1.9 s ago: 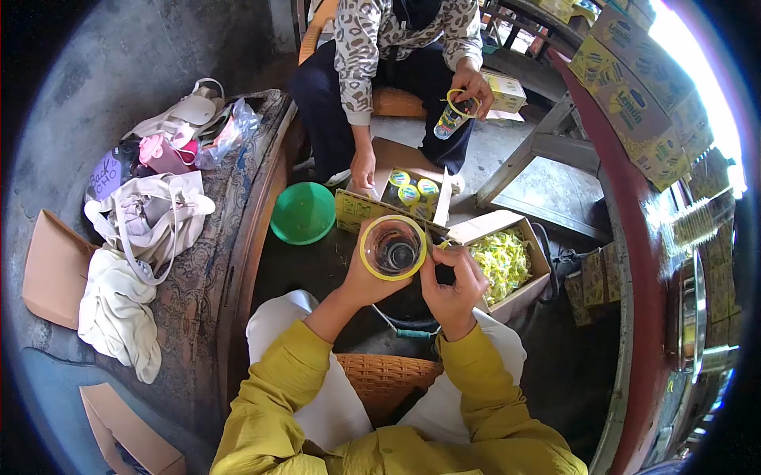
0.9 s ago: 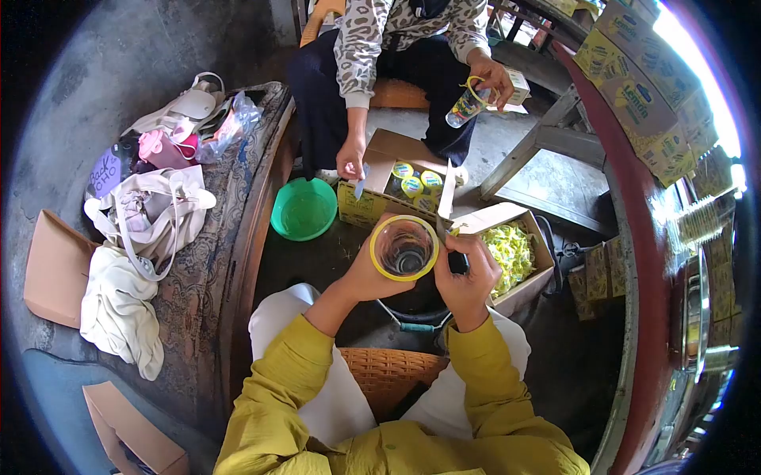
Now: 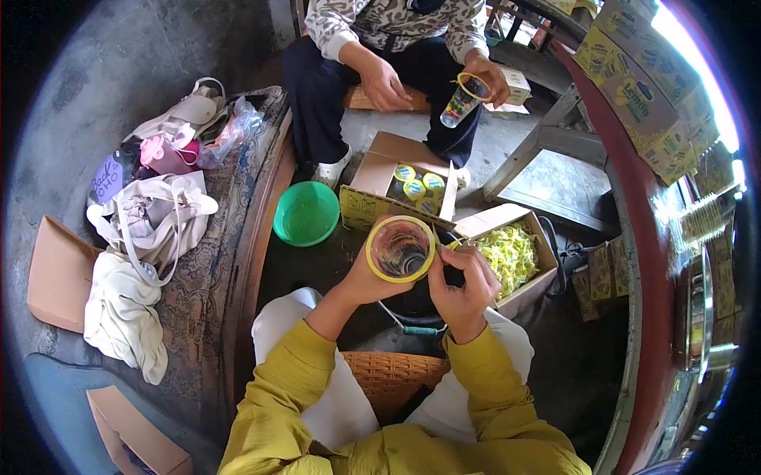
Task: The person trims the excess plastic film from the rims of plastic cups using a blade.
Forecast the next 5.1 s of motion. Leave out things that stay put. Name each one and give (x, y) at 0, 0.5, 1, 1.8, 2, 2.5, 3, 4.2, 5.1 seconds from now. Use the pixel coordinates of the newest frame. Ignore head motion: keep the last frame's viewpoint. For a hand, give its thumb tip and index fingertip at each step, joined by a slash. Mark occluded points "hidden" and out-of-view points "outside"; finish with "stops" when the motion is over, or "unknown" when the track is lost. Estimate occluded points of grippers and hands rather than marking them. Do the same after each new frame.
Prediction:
clear plastic cup with yellow rim: (401, 249) (401, 252) (398, 245) (396, 243) (396, 243) (396, 245) (369, 214) (350, 223) (410, 339)
flat metal blade: (449, 243) (450, 235) (510, 211) (544, 223) (543, 217) (537, 223) (488, 227) (421, 311) (500, 333)
left hand: (419, 279)/(413, 227) (413, 283)/(413, 230) (416, 275)/(409, 227) (412, 271)/(392, 214) (411, 269)/(392, 213) (410, 271)/(394, 215) (388, 238)/(361, 189) (367, 245)/(331, 201) (450, 347)/(420, 305)
right hand: (439, 253)/(446, 253) (448, 247)/(455, 246) (503, 226)/(510, 224) (540, 229)/(575, 219) (534, 226)/(553, 219) (534, 229)/(537, 225) (488, 228)/(491, 216) (425, 316)/(426, 301) (483, 341)/(509, 336)

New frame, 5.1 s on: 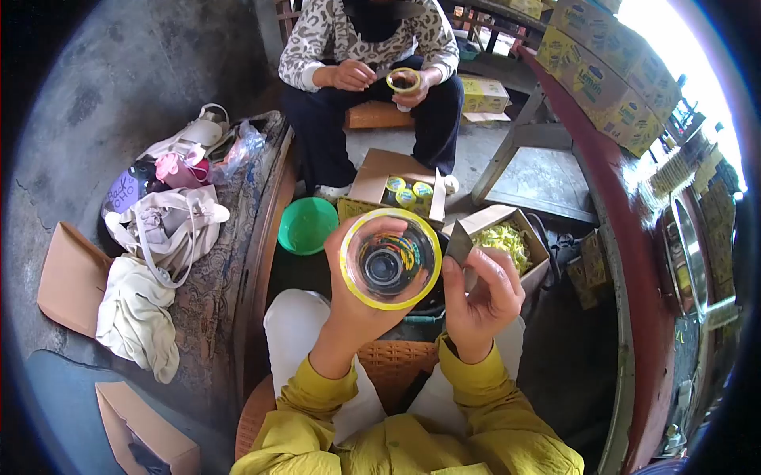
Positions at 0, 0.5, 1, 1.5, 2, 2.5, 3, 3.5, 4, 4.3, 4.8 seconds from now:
clear plastic cup with yellow rim: (390, 259) (391, 265) (410, 270) (398, 254) (402, 256) (408, 262) (393, 248) (393, 248) (401, 251) (409, 257) (403, 253)
flat metal blade: (459, 248) (450, 254) (452, 238) (451, 243) (449, 244) (448, 239) (466, 229) (442, 242) (448, 241) (456, 232) (449, 238)
left hand: (426, 273)/(392, 223) (426, 284)/(392, 229) (434, 292)/(403, 231) (428, 276)/(405, 221) (425, 282)/(404, 225) (430, 295)/(415, 231) (420, 282)/(394, 222) (421, 281)/(393, 221) (421, 285)/(400, 224) (427, 295)/(411, 232) (421, 287)/(406, 232)
right hand: (450, 261)/(464, 245) (447, 268)/(455, 254) (451, 260)/(459, 240) (451, 260)/(457, 245) (448, 259)/(456, 242) (447, 256)/(456, 238) (459, 248)/(471, 230) (443, 261)/(449, 242) (446, 256)/(454, 238) (453, 253)/(462, 234) (447, 256)/(455, 239)

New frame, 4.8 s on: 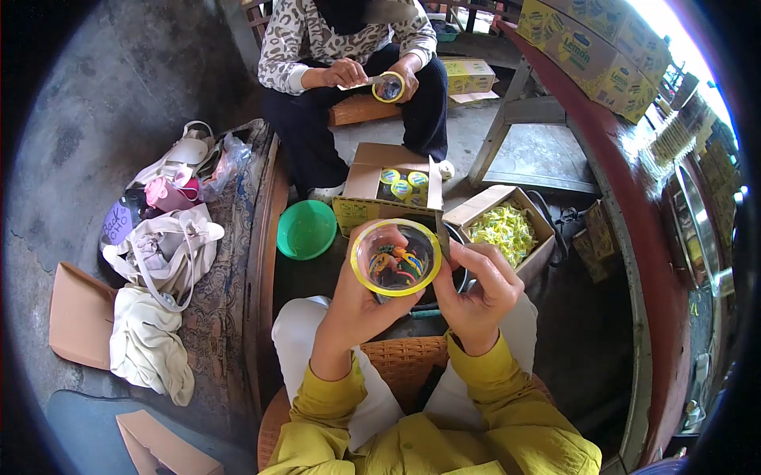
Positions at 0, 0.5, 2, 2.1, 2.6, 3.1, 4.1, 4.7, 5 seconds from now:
clear plastic cup with yellow rim: (396, 258) (396, 263) (377, 276) (376, 274) (381, 269) (382, 265) (326, 239) (378, 253) (394, 262)
flat metal blade: (442, 237) (453, 223) (427, 229) (426, 226) (432, 225) (433, 224) (426, 236) (438, 258) (449, 271)
left hand: (419, 292)/(396, 235) (418, 295)/(400, 231) (402, 296)/(393, 241) (401, 293)/(391, 240) (405, 289)/(394, 237) (407, 288)/(395, 236) (374, 263)/(331, 208) (394, 260)/(366, 224) (402, 243)/(377, 232)
right hand: (443, 257)/(448, 240) (453, 242)/(459, 224) (430, 253)/(431, 250) (431, 252)/(432, 249) (435, 250)/(436, 247) (435, 247)/(437, 247) (418, 247)/(429, 248) (436, 260)/(437, 254) (442, 269)/(448, 265)

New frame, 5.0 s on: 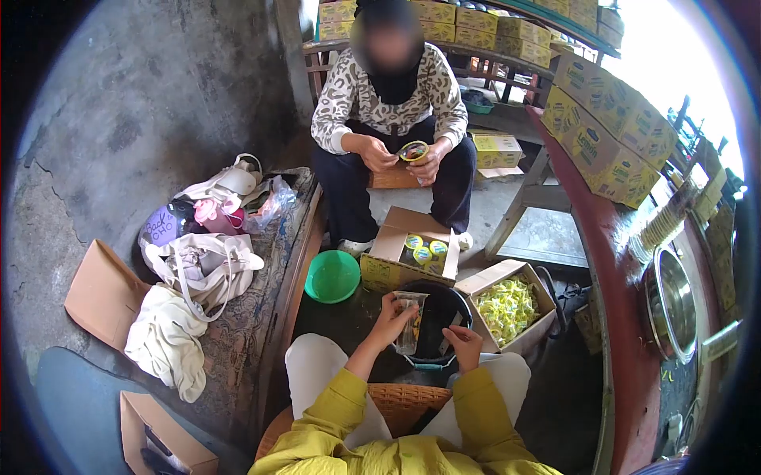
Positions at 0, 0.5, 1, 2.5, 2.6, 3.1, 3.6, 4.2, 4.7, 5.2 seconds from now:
clear plastic cup with yellow rim: (408, 319) (416, 315) (421, 322) (697, 171) (696, 171) (691, 190) stops
flat metal blade: (451, 332) (455, 328) (456, 328) hidden hidden hidden hidden (447, 335) (463, 290) (500, 278)
left hand: (416, 306)/(397, 293) (422, 320)/(405, 311) (416, 335)/(401, 311) (711, 160)/(695, 121) (705, 190)/(689, 149) (688, 224)/(677, 178) (616, 389)/(619, 350) outside (484, 414)/(479, 404) (475, 449)/(475, 445)
right hand: (446, 330)/(451, 327) (450, 324)/(458, 320) (452, 326)/(458, 322) (452, 328)/(456, 324) (452, 328)/(457, 323) (455, 323)/(460, 320) (444, 328)/(451, 325) (442, 334)/(449, 330) (457, 289)/(467, 285) (511, 272)/(509, 271)

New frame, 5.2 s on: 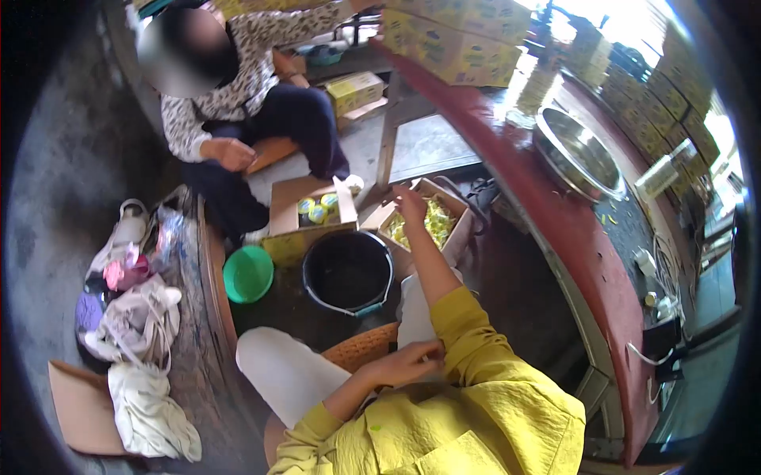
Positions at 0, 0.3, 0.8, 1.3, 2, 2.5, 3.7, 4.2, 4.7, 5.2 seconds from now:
flat metal blade: (389, 197) (376, 222) (355, 239) (356, 250) (353, 250) (353, 247) hidden (337, 247) (359, 231) (310, 249)
sealed cup with yellow lemon lid: hidden hidden hidden (322, 232) (326, 234) (326, 223) (346, 264) (350, 277) (312, 262) (310, 256)
left hand: (441, 362)/(441, 359) (445, 370)/(451, 359) (308, 229)/(303, 229) (317, 237)/(308, 224) (326, 238)/(314, 224) (324, 224)/(323, 215) (347, 269)/(336, 251) (358, 297)/(339, 258) (331, 269)/(297, 247) (327, 266)/(297, 240)
right hand: (396, 187)/(395, 187) (373, 214)/(378, 220) (349, 238)/(357, 239) (349, 261)/(359, 258) (347, 265)/(354, 259) (348, 263)/(353, 256) (334, 282)/(343, 251) (340, 285)/(340, 258) (359, 240)/(359, 235) (329, 251)/(319, 240)

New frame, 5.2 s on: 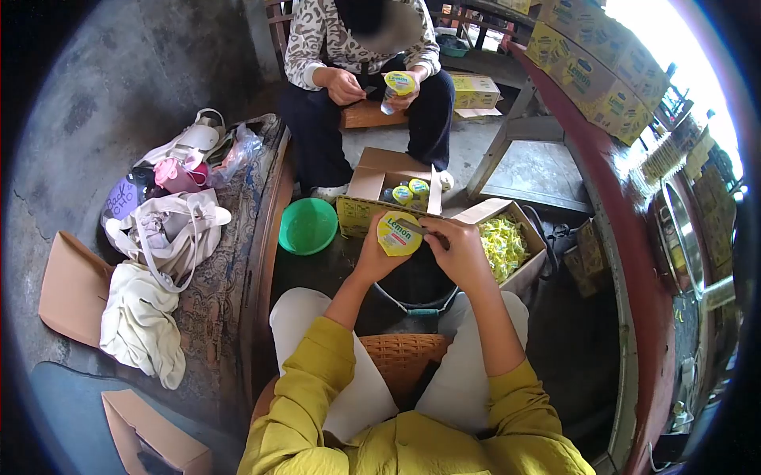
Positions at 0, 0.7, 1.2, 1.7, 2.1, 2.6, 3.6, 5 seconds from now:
flat metal blade: (411, 227) (398, 230) (404, 238) (429, 227) (441, 230) (432, 231) (411, 225) (407, 240)
left hand: (414, 252)/(393, 212) (414, 256)/(397, 214) (412, 253)/(392, 215) (406, 246)/(388, 224) (409, 250)/(394, 227) (410, 251)/(385, 225) (413, 246)/(390, 219) (415, 255)/(395, 230)
right hand: (431, 237)/(426, 221) (417, 241)/(408, 230) (429, 253)/(417, 243) (436, 242)/(439, 226) (440, 241)/(448, 220) (430, 244)/(439, 221) (425, 239)/(419, 228) (421, 250)/(414, 243)

